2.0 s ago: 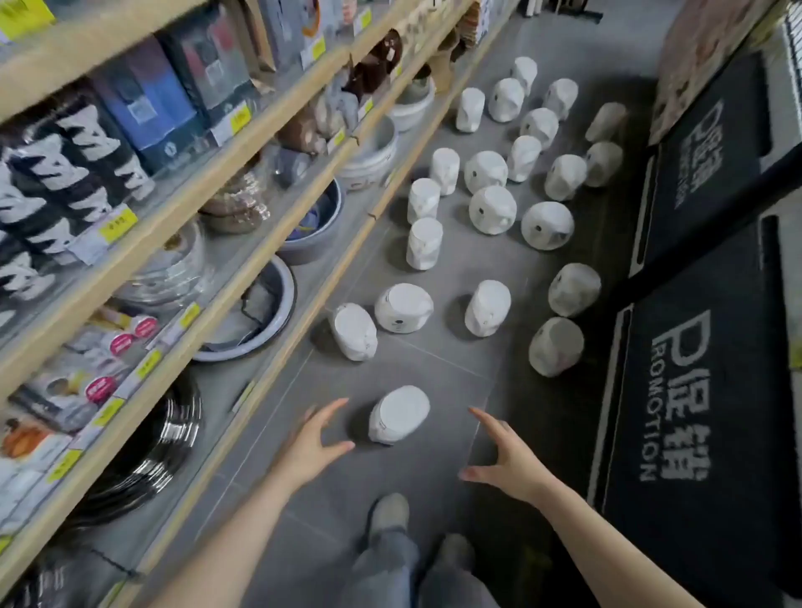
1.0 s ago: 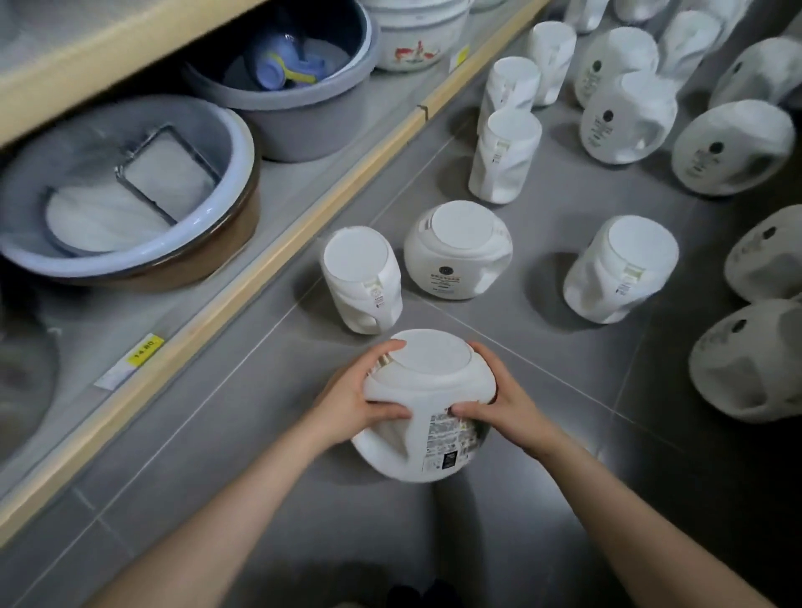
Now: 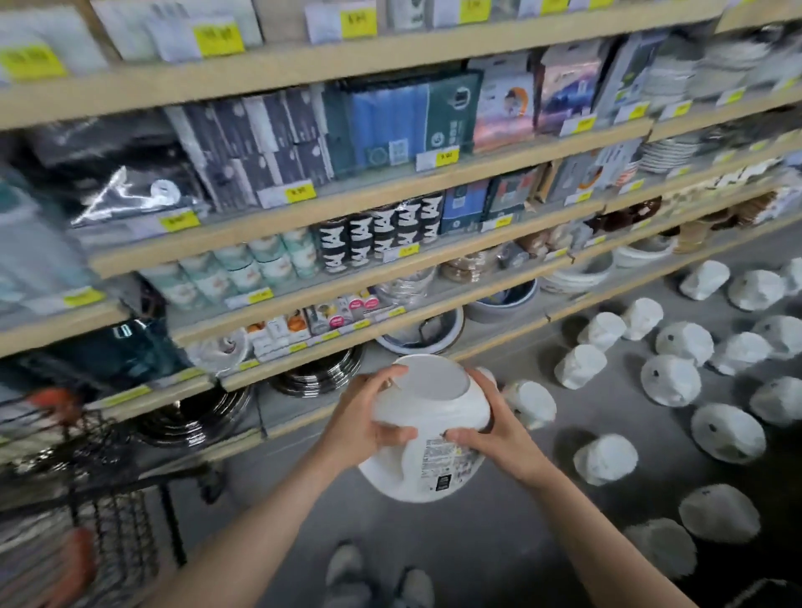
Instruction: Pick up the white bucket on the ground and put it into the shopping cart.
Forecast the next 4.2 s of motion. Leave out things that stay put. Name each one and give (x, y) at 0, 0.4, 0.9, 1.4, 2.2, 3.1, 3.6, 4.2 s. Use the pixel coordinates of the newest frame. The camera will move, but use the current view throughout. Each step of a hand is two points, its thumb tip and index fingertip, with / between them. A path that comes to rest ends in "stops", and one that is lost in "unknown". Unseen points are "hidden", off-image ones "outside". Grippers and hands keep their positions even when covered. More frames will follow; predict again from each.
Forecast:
white plastic detergent bucket: (424, 426) (180, 503) outside outside outside outside outside hidden
left hand: (420, 432)/(409, 370) (181, 505)/(170, 422) outside outside outside outside outside (185, 497)/(195, 481)
right hand: (443, 436)/(459, 375) (213, 507)/(246, 417) outside outside outside outside outside (235, 535)/(253, 525)

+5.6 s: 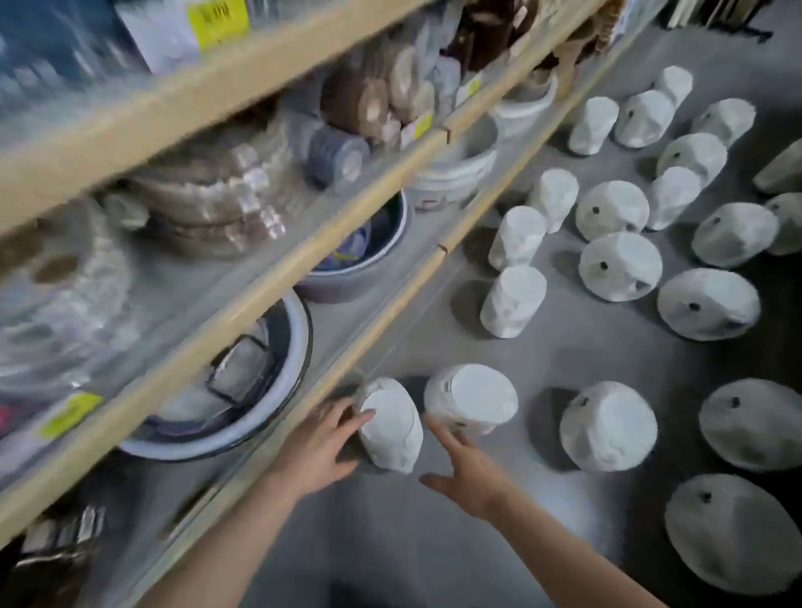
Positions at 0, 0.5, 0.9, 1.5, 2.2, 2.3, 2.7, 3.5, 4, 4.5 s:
white plastic detergent bucket: (388, 424) (399, 430) (417, 446) (409, 413) hidden hidden hidden hidden hidden hidden
left hand: (354, 478)/(371, 414) (401, 473)/(385, 418) (407, 482)/(402, 423) (397, 452)/(376, 348) unknown
right hand: (421, 473)/(421, 407) (406, 477)/(410, 426) (419, 484)/(431, 426) (416, 431)/(425, 352) unknown

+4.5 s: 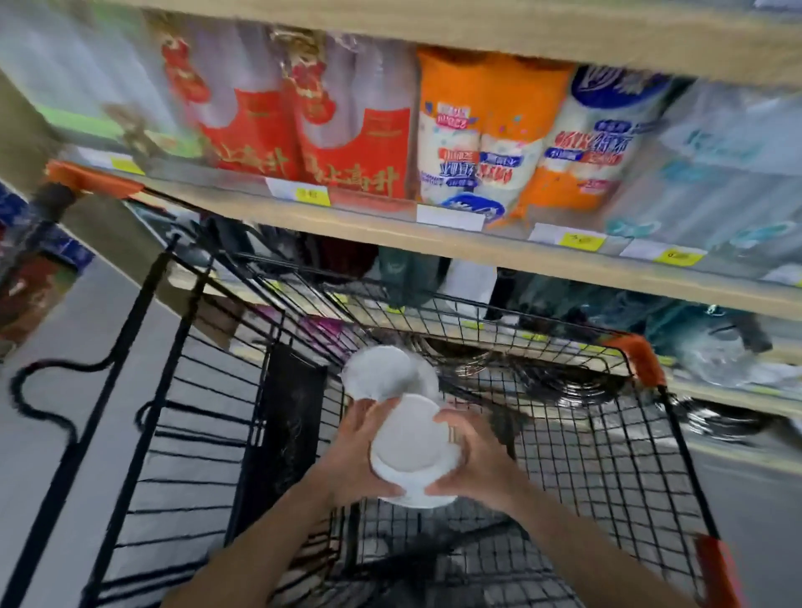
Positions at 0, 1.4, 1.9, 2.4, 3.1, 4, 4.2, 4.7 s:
white plastic detergent bucket: (415, 451) (373, 438) stops
left hand: (405, 488)/(394, 394) (731, 561)/(738, 514) outside outside outside outside outside outside
right hand: (427, 489)/(434, 420) outside outside outside outside outside outside outside

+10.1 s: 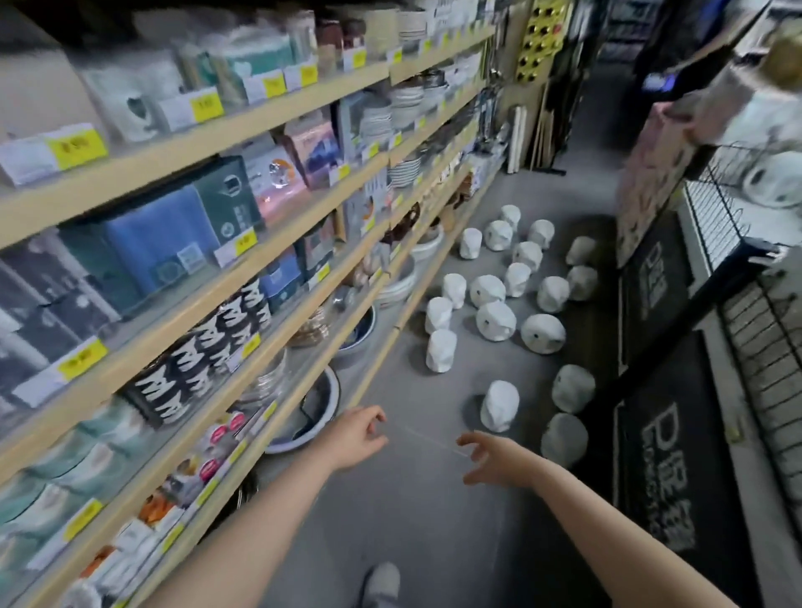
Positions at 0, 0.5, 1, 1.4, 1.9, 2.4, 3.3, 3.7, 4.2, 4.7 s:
white plastic detergent bucket: (564, 440) (564, 440) (564, 440) (564, 440) (564, 440) (564, 435) (588, 345) (570, 376) (475, 567) outside
left hand: (388, 434)/(383, 420) (466, 335)/(464, 326) (546, 300)/(546, 295) (559, 305)/(567, 301) (544, 405)/(574, 398) (550, 426)/(583, 421) (601, 327)/(629, 337) (589, 355)/(630, 387) (496, 568)/outside outside
right hand: (463, 478)/(457, 441) (531, 371)/(536, 354) (605, 353)/(614, 346) (587, 364)/(611, 365) (548, 428)/(583, 427) (553, 431)/(579, 434) (613, 334)/(638, 356) (593, 370)/(617, 408) (487, 598)/outside outside

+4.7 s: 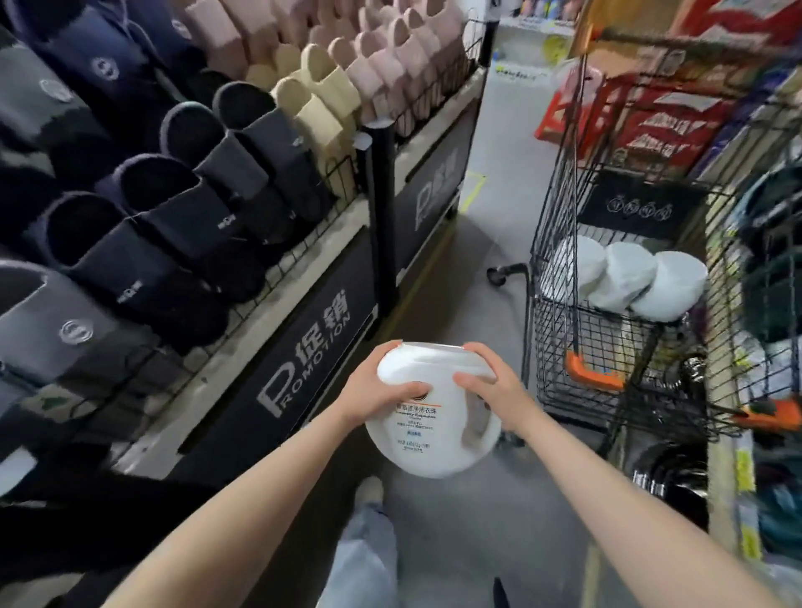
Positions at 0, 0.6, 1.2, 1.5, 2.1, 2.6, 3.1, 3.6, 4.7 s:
white plastic detergent bucket: (434, 409) (565, 229) (705, 218) (706, 252) (687, 326) (686, 327) (682, 322) (682, 322) hidden
left hand: (426, 386)/(403, 343) (569, 210)/(573, 181) (711, 208)/(730, 199) (696, 246)/(742, 242) (661, 307)/(712, 307) (668, 289)/(708, 277) (693, 264)/(707, 274) (647, 374)/(670, 398) outside
right hand: (451, 378)/(455, 351) (597, 209)/(616, 198) (736, 206)/(761, 215) (711, 244)/(758, 269) (649, 326)/(710, 339) (649, 325)/(713, 346) (680, 301)/(693, 318) (565, 396)/(571, 396) outside

